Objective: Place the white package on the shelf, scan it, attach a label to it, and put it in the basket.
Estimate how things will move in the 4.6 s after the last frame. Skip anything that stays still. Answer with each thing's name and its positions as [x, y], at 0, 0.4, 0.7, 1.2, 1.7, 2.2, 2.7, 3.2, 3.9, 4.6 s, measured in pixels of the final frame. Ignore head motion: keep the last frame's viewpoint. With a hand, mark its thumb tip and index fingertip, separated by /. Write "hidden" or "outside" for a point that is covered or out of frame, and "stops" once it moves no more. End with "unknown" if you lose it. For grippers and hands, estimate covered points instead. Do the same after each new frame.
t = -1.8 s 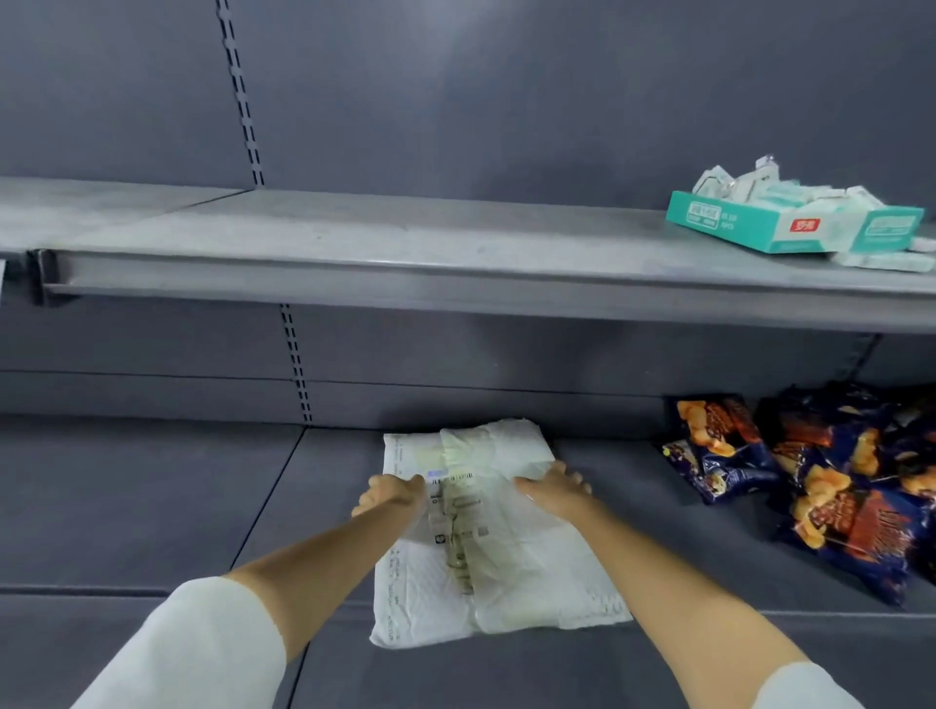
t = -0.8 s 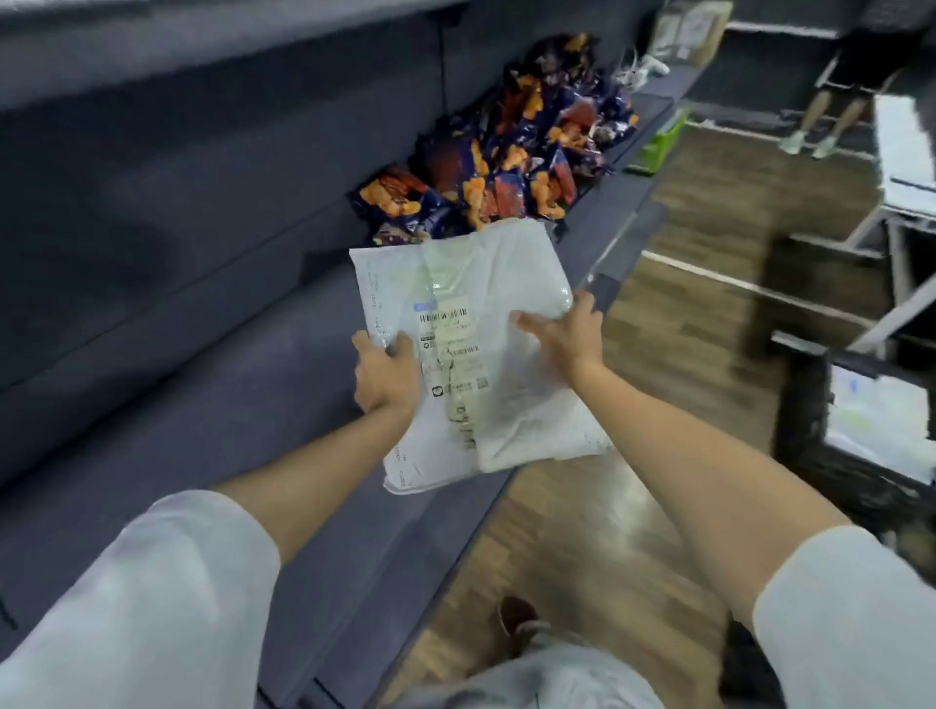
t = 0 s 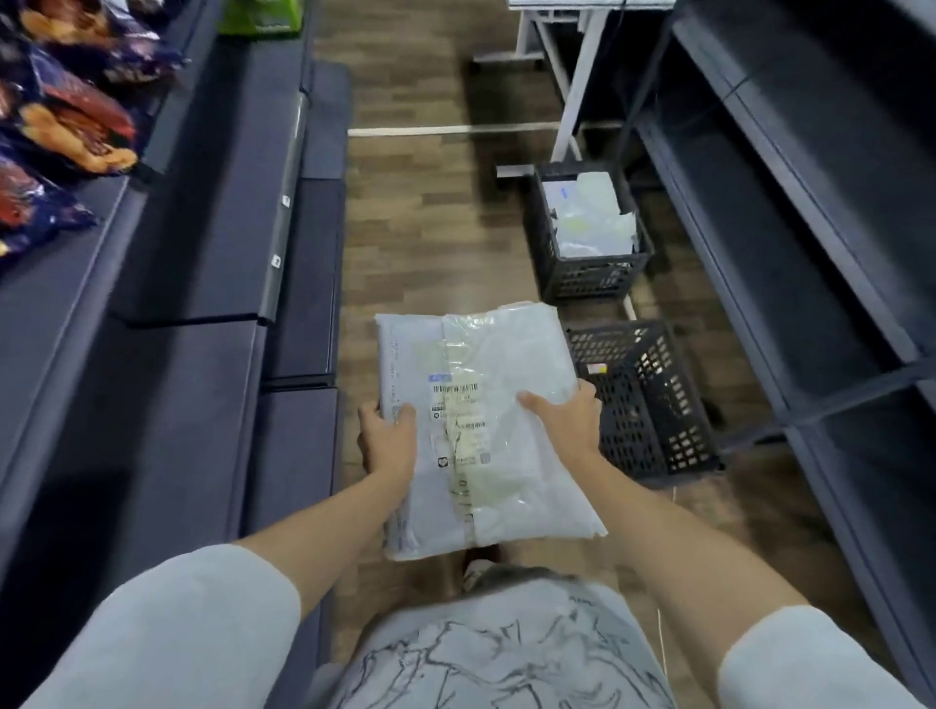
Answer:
white plastic mailer package: [480, 428] [483, 330] [460, 252] [458, 156] [514, 63] outside outside outside outside outside
left hand: [404, 407]/[390, 406] [413, 311]/[409, 315] [403, 231]/[401, 234] [408, 129]/[403, 137] [472, 32]/[469, 40] outside outside outside outside outside
right hand: [517, 390]/[566, 384] [516, 296]/[561, 294] [493, 222]/[537, 228] [488, 127]/[533, 141] [543, 35]/[575, 57] outside outside outside outside outside

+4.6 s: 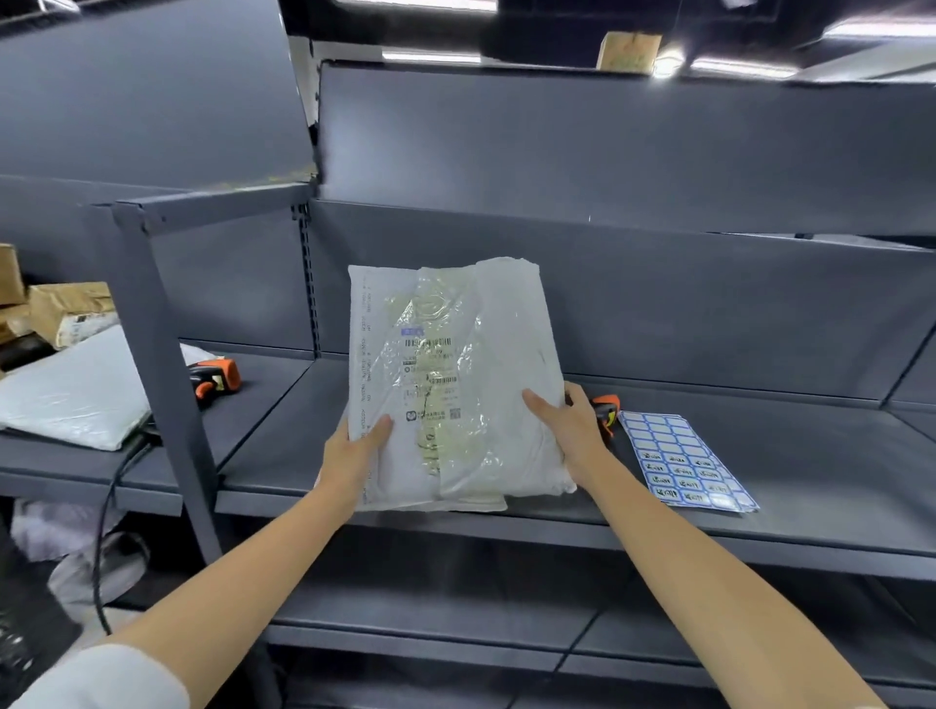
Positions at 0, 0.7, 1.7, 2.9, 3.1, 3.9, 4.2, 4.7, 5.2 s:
white plastic mailer package: [455, 383] [424, 417] [459, 387] [455, 390] [448, 396] [456, 403] [470, 414] [479, 425] [482, 455]
black and orange barcode scanner: [605, 414] [595, 421] [518, 416] [489, 413] [548, 412] [583, 422] [590, 421] [577, 425] [577, 425]
left hand: [387, 414]/[377, 406] [366, 441]/[362, 437] [399, 420]/[397, 411] [401, 431]/[394, 420] [394, 428]/[388, 420] [382, 434]/[375, 429] [395, 442]/[393, 437] [404, 452]/[403, 449] [405, 472]/[405, 471]
right hand: [524, 388]/[541, 387] [583, 451]/[618, 436] [497, 439]/[496, 431] [464, 441]/[461, 432] [525, 430]/[534, 429] [565, 454]/[582, 439] [580, 439]/[597, 432] [702, 490]/[741, 496] [703, 503]/[723, 502]

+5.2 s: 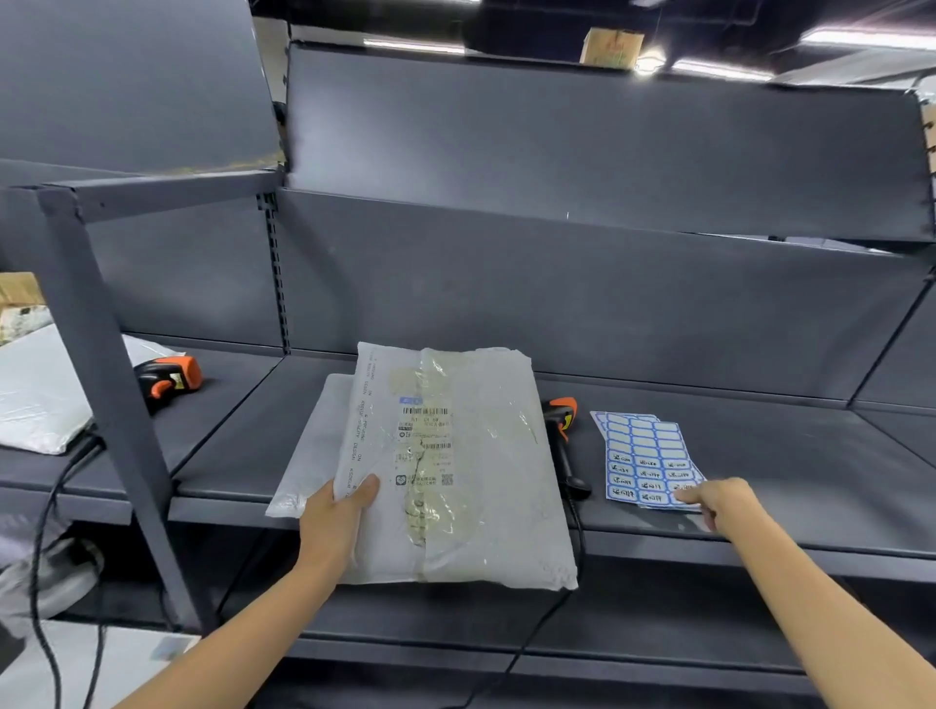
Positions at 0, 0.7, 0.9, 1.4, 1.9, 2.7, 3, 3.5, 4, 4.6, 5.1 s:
white plastic mailer package: [450, 460] [450, 475] [412, 479] stops
blue label sheet with handwriting: [652, 462] [557, 367] [496, 373] [446, 396] [422, 411] [399, 420] [399, 423] [402, 428] [404, 427] [376, 429] [310, 428]
small blue-bordered label sticker: hidden hidden hidden hidden [463, 447] hidden hidden hidden [458, 434] [469, 416] [477, 421]
left hand: [373, 477]/[372, 475] [389, 444]/[342, 449] [466, 430]/[448, 425] [468, 461]/[471, 447] [443, 452]/[444, 441] [437, 440]/[432, 415] [434, 438]/[432, 417] [439, 440]/[437, 418] [431, 443]/[427, 412] [392, 451]/[392, 432] [307, 468]/[292, 468]
right hand: [676, 505]/[695, 503] [576, 430]/[576, 412] [518, 435]/[517, 415] [478, 436]/[485, 431] [466, 441]/[461, 435] [447, 438]/[447, 427] [443, 440]/[445, 434] [451, 440]/[448, 440] [455, 430]/[452, 434] [476, 416]/[471, 418] [479, 417]/[474, 417]

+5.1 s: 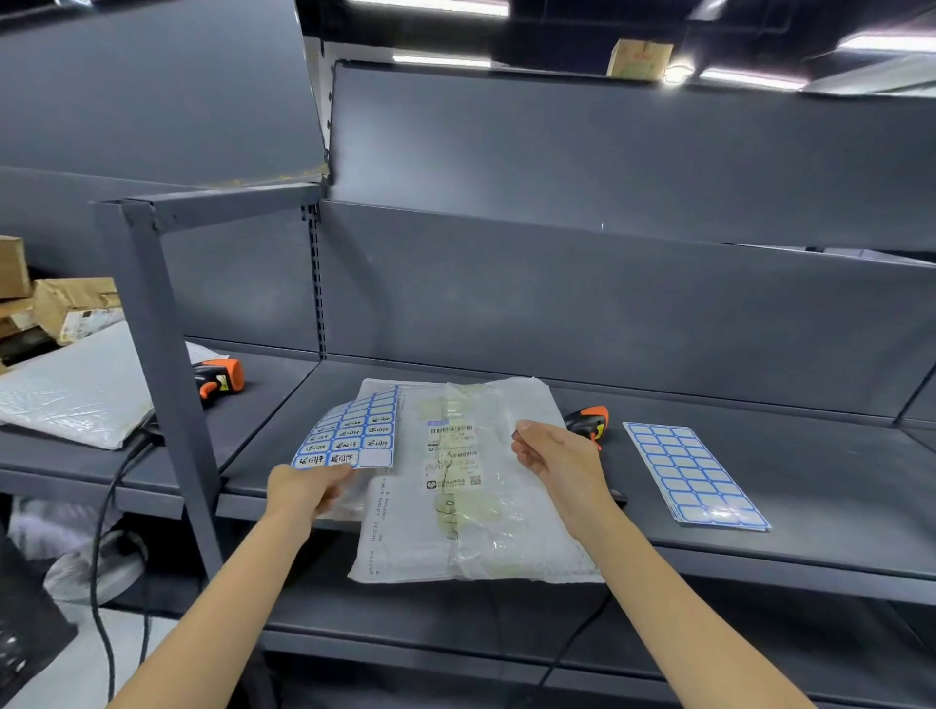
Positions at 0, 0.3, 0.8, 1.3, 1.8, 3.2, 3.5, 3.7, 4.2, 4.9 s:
white plastic mailer package: [474, 477] [474, 477] [474, 477] [474, 477] [474, 477] [474, 477] [474, 477] [474, 477] [480, 496] [548, 529]
small blue-bordered label sticker: [516, 428] [515, 429] [493, 429] [478, 450] [475, 451] [474, 456] [473, 453] [473, 453] [473, 453] [495, 447]
left hand: [349, 471]/[334, 470] [347, 476]/[325, 491] [487, 428]/[486, 444] [465, 450]/[466, 461] [461, 450]/[462, 462] [457, 447]/[460, 444] [435, 440]/[427, 436] [375, 455]/[367, 448] [396, 491]/[376, 489] [427, 511]/[414, 505]
right hand: [520, 425]/[514, 425] [517, 424]/[512, 425] [499, 444]/[494, 447] [496, 440]/[494, 441] [485, 445]/[487, 446] [486, 450]/[482, 449] [508, 437]/[506, 432] [565, 446]/[563, 436] [569, 472]/[592, 491] [602, 478]/[602, 469]

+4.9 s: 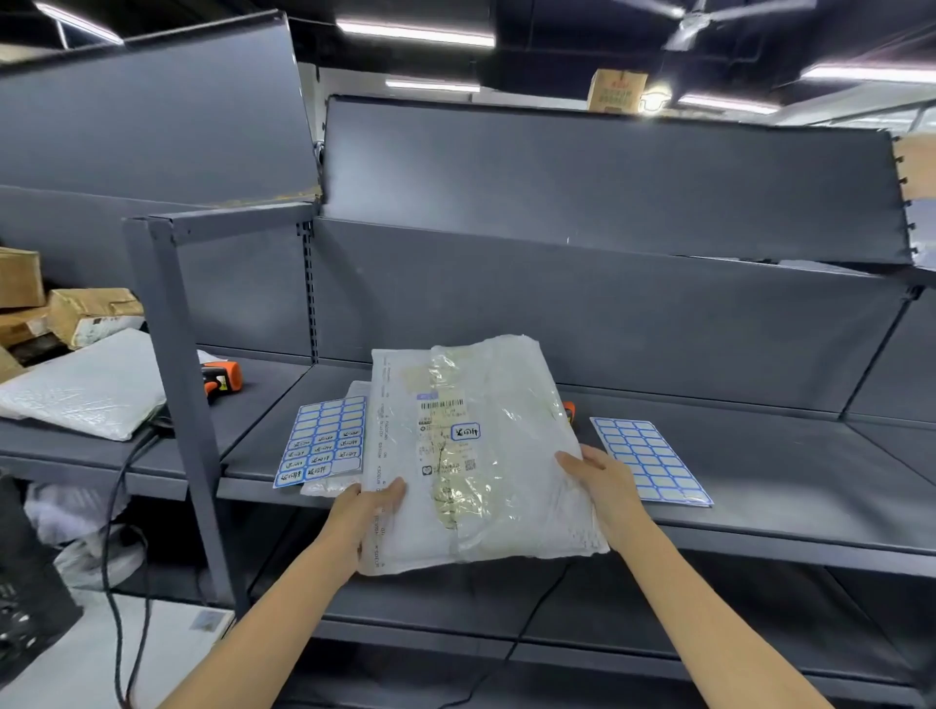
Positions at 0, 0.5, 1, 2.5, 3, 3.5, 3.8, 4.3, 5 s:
white plastic mailer package: [475, 453] [490, 492] [511, 680] outside outside outside outside outside outside
small blue-bordered label sticker: [465, 431] [482, 476] [504, 653] outside outside outside outside outside outside
left hand: [405, 485]/[394, 484] [411, 543]/[401, 522] outside/[390, 703] outside outside outside outside outside outside
right hand: [556, 454]/[558, 449] [596, 501]/[591, 495] outside/[677, 683] outside outside outside outside outside outside

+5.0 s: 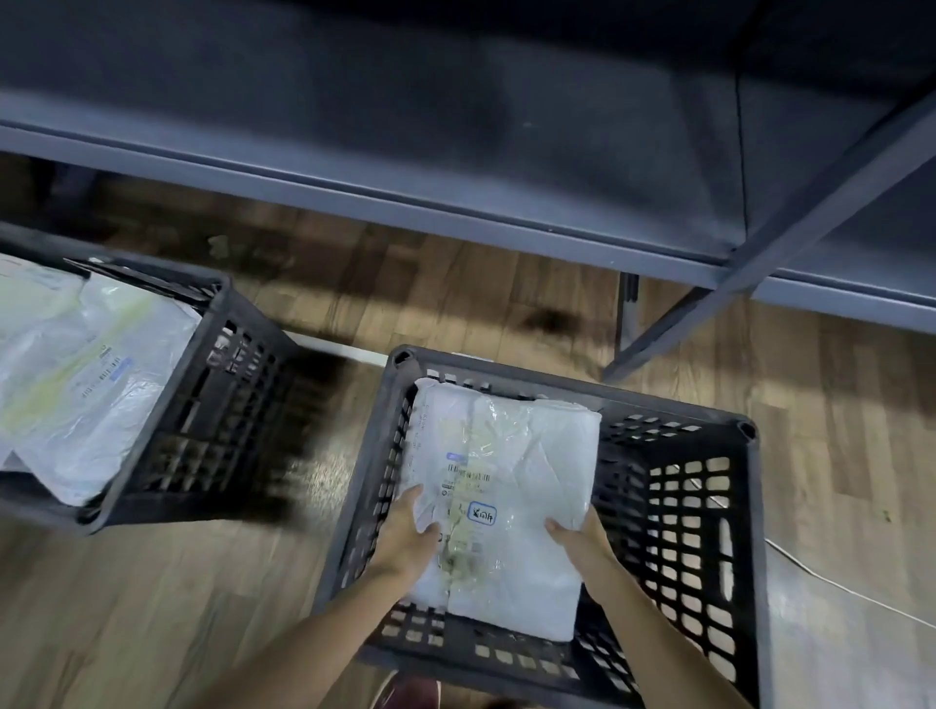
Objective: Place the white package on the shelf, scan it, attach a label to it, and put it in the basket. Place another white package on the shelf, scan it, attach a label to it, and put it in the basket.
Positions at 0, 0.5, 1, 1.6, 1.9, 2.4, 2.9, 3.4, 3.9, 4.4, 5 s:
white plastic mailer package: [497, 501] [495, 508] [503, 537] [503, 537] hidden hidden hidden hidden hidden hidden hidden
small blue-bordered label sticker: [481, 513] [481, 512] [471, 580] hidden hidden hidden hidden hidden hidden hidden hidden
left hand: [433, 522]/[420, 479] [447, 505]/[442, 469] [495, 493]/[486, 447] unknown
right hand: [542, 522]/[561, 503] [534, 517]/[569, 508] [565, 493]/[570, 449] unknown

